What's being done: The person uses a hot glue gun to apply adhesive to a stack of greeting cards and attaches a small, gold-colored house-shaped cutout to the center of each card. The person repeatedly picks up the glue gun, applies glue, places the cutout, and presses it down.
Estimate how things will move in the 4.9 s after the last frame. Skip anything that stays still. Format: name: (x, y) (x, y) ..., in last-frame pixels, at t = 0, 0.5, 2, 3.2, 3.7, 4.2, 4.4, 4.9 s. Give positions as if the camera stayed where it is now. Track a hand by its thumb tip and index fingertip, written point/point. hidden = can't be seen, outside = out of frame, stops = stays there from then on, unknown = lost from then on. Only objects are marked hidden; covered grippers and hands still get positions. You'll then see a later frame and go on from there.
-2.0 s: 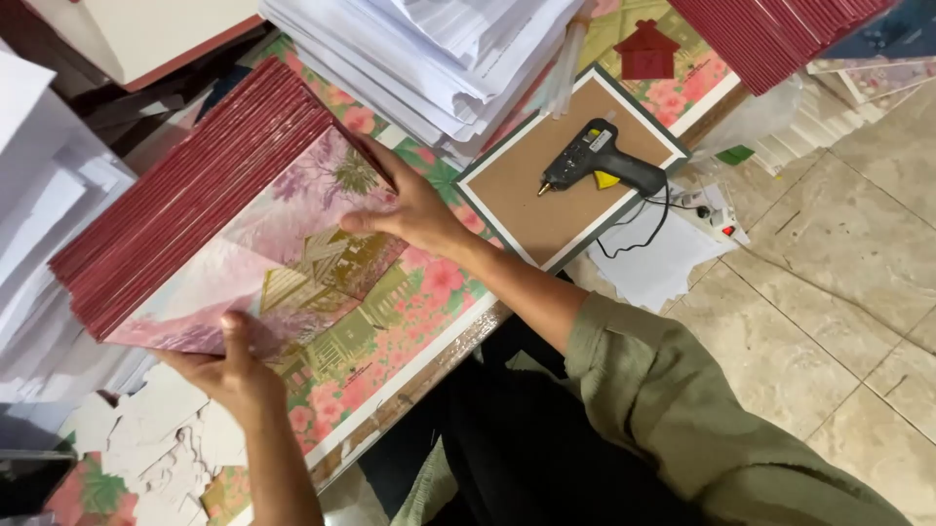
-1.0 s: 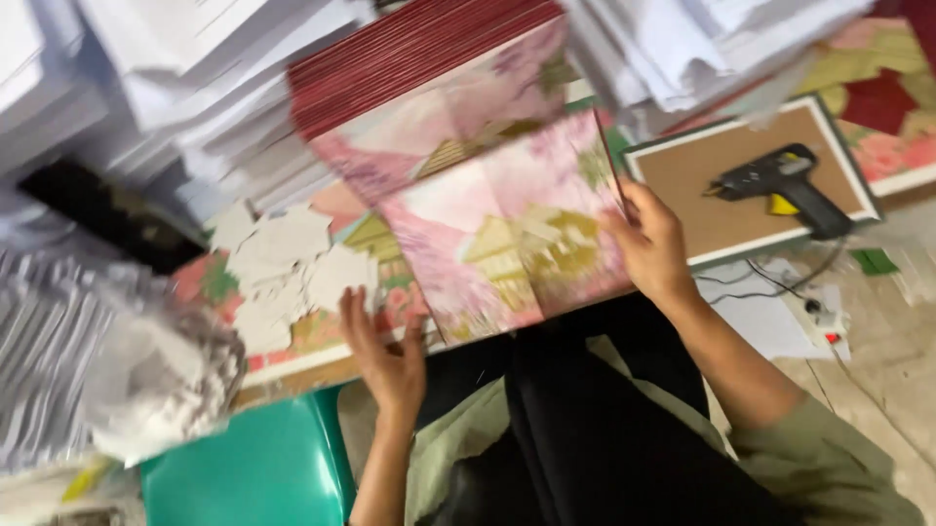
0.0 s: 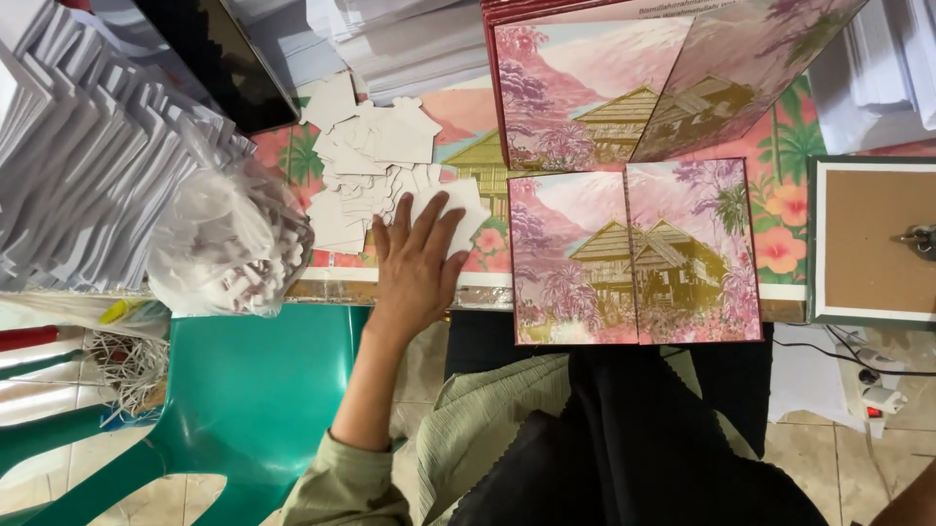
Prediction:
black hot glue gun: (921, 241) (908, 257) (693, 249) hidden hidden outside stops
gold house-shaped cutout: (453, 212) (468, 253) (454, 241) (461, 236) (464, 259) (440, 233) (595, 255) (635, 260)
left hand: (466, 250)/(456, 211) (488, 281)/(458, 217) (599, 339)/(620, 325) (474, 269)/(448, 224) (485, 294)/(457, 255) (405, 254)/(428, 226) (566, 271)/(569, 237) (621, 268)/(611, 239)

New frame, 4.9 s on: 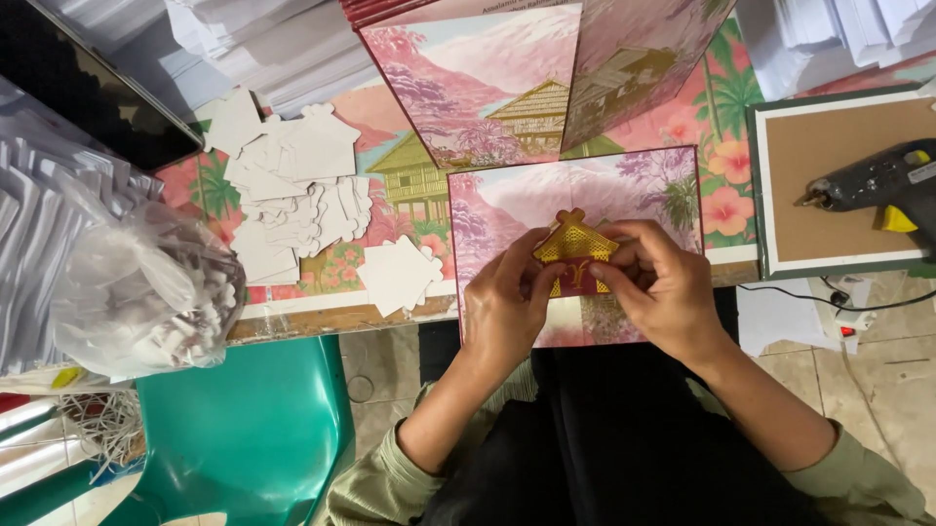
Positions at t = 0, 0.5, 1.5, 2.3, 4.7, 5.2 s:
black hot glue gun: (883, 183) (883, 183) (883, 183) (741, 201) hidden (906, 183)
pink greeting card: (559, 85) (559, 85) (586, 250) (577, 251) stops
gold house-shaped cutout: (398, 275) (398, 275) (406, 268) (396, 276) (396, 272) (323, 271)
left hand: (563, 264)/(548, 236) (567, 256)/(552, 229) (444, 283)/(391, 270) (573, 344)/(589, 325) (408, 298)/(397, 273) (352, 265)/(354, 272)
right hand: (591, 267)/(601, 234) (588, 256)/(583, 232) (689, 238)/(691, 209) (740, 236)/(799, 184) unknown

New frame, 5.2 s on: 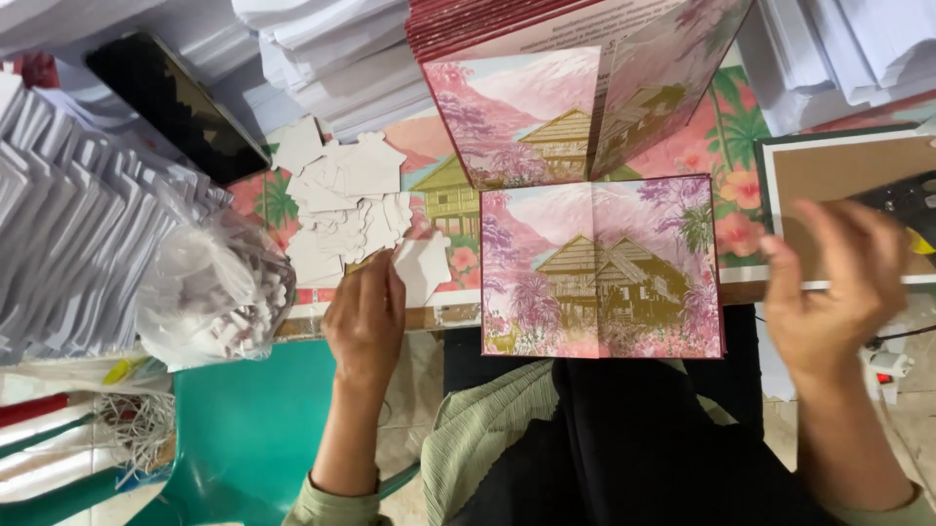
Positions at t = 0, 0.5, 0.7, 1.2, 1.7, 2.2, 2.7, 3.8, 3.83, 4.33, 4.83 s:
black hot glue gun: (899, 205) (899, 205) (899, 205) (899, 205) (899, 205) (899, 205) (899, 205) (625, 225) (625, 220) (653, 200) (897, 204)
pink greeting card: (588, 110) (588, 110) (588, 110) (588, 110) (588, 110) (627, 81) (609, 273) (601, 270) stops
gold house-shaped cutout: (373, 263) (602, 254) (593, 258) (592, 259) (592, 259) (597, 259) hidden hidden hidden hidden hidden
gold house-shaped cutout: (423, 267) (423, 267) (423, 267) (423, 267) (423, 267) (428, 261) (420, 267) (420, 267) (420, 267) (434, 273) (452, 298)
left hand: (396, 261)/(397, 267) (562, 258)/(563, 244) (567, 262)/(561, 247) (567, 263)/(567, 254) (573, 273)/(569, 262) (466, 287)/(426, 256) (617, 376)/(614, 326) (591, 347)/(593, 339) (591, 348)/(593, 340) (485, 321)/(445, 271) (434, 317)/(429, 314)
right hand: (773, 227)/(800, 204) (631, 264)/(634, 242) (617, 268)/(621, 235) (615, 263)/(605, 237) (626, 232)/(629, 217) (695, 47)/(764, 27) (737, 274)/(736, 268) (654, 232)/(659, 204) (655, 225)/(661, 197) (680, 214)/(704, 185) (872, 221)/outside

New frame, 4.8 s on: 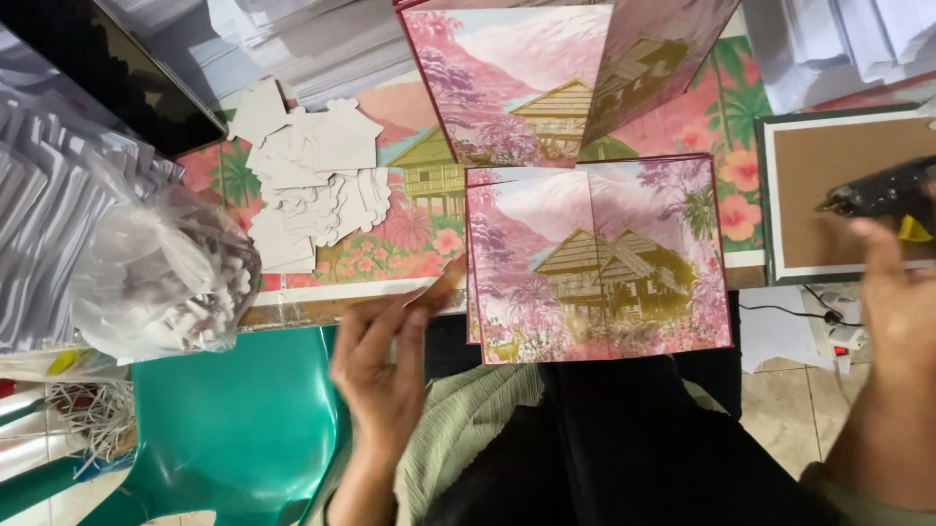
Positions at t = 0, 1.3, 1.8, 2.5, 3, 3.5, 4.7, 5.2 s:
black hot glue gun: (892, 194) (913, 195) (913, 195) (913, 195) (913, 195) (913, 194) (637, 196) (764, 191)
pink greeting card: (582, 80) (582, 80) (582, 80) (651, 51) (616, 270) (602, 262) (594, 258) (594, 258)
gold house-shaped cutout: (436, 289) (587, 262) (584, 257) (593, 262) hidden hidden hidden hidden
gold house-shaped cutout: (257, 113) (257, 113) (257, 113) (257, 113) (298, 127) (297, 140) (297, 140) (297, 129)
left hand: (417, 313)/(412, 308) (585, 335)/(580, 283) (589, 334)/(582, 279) (354, 176)/(314, 137) (326, 145)/(291, 113) (590, 343)/(607, 325) (598, 360)/(586, 338) (333, 138)/(268, 133)
right hand: (866, 211)/outside (608, 260)/(619, 246) (608, 246)/(607, 229) (744, 7)/(805, 2) (710, 262)/(712, 226) (886, 229)/outside (702, 189)/(688, 178) unknown

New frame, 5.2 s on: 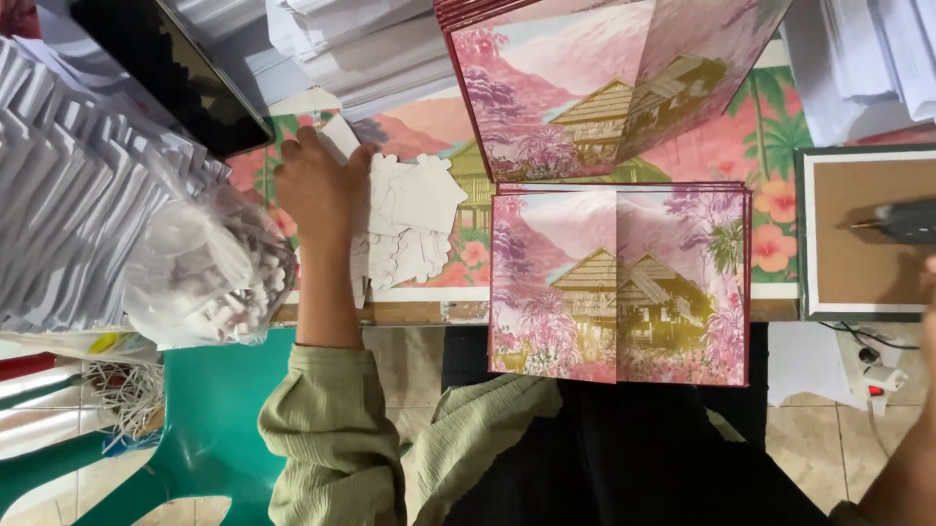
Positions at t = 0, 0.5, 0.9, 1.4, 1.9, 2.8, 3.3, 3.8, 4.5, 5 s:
black hot glue gun: (794, 227) outside outside outside outside outside outside (695, 275) (677, 238) (777, 233)
pink greeting card: (622, 91) (622, 91) (622, 91) (622, 91) (622, 91) (675, 201) (621, 297) (628, 288) stops
gold house-shaped cutout: (338, 139) (522, 212) (656, 262) (617, 280) (617, 276) hidden hidden hidden hidden hidden
left hand: (370, 148)/(310, 140) (477, 252)/(469, 255) (549, 282)/(553, 263) (589, 302)/(585, 266) (596, 305)/(590, 273) (525, 290)/(476, 218) (496, 286)/(498, 259) (611, 375)/(622, 358) (617, 384)/(611, 360) (460, 211)/(419, 199)

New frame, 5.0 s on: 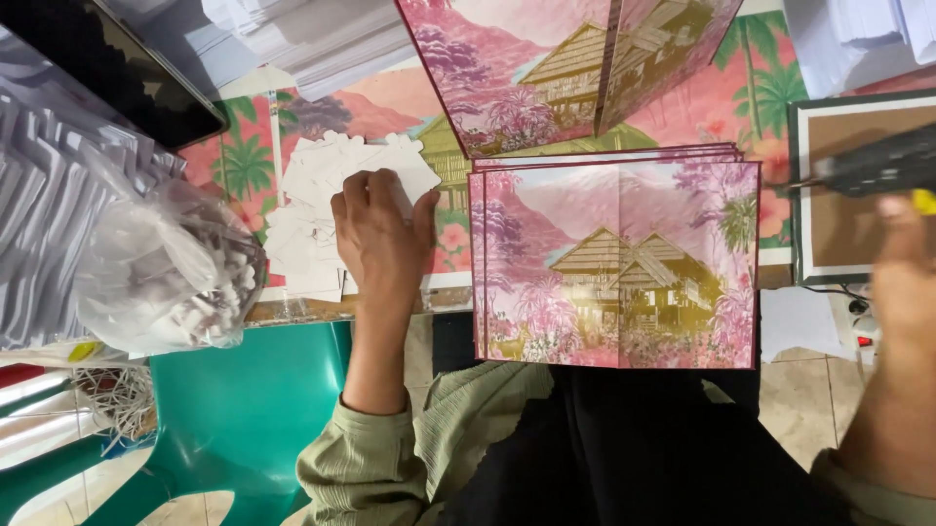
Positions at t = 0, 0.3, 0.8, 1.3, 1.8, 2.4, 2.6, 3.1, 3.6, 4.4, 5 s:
black hot glue gun: (768, 195) (831, 188) outside outside outside outside outside outside outside outside (717, 236)
pink greeting card: (585, 70) (585, 70) (585, 70) (585, 70) (585, 70) (633, 20) (636, 26) (636, 15) (563, 38) (603, 266) (620, 276)
gold house-shaped cutout: (401, 169) (394, 166) (624, 273) (614, 262) (616, 262) (620, 265) (616, 264) (616, 264) (616, 264) hidden hidden
left hand: (434, 192)/(389, 181) (381, 180)/(382, 188) (597, 291)/(581, 239) (594, 267)/(586, 242) (591, 270)/(585, 246) (586, 270)/(586, 244) (530, 220)/(510, 187) (508, 122)/(449, 62) (436, 103)/(340, 53) (491, 246)/(447, 197) (594, 345)/(581, 285)

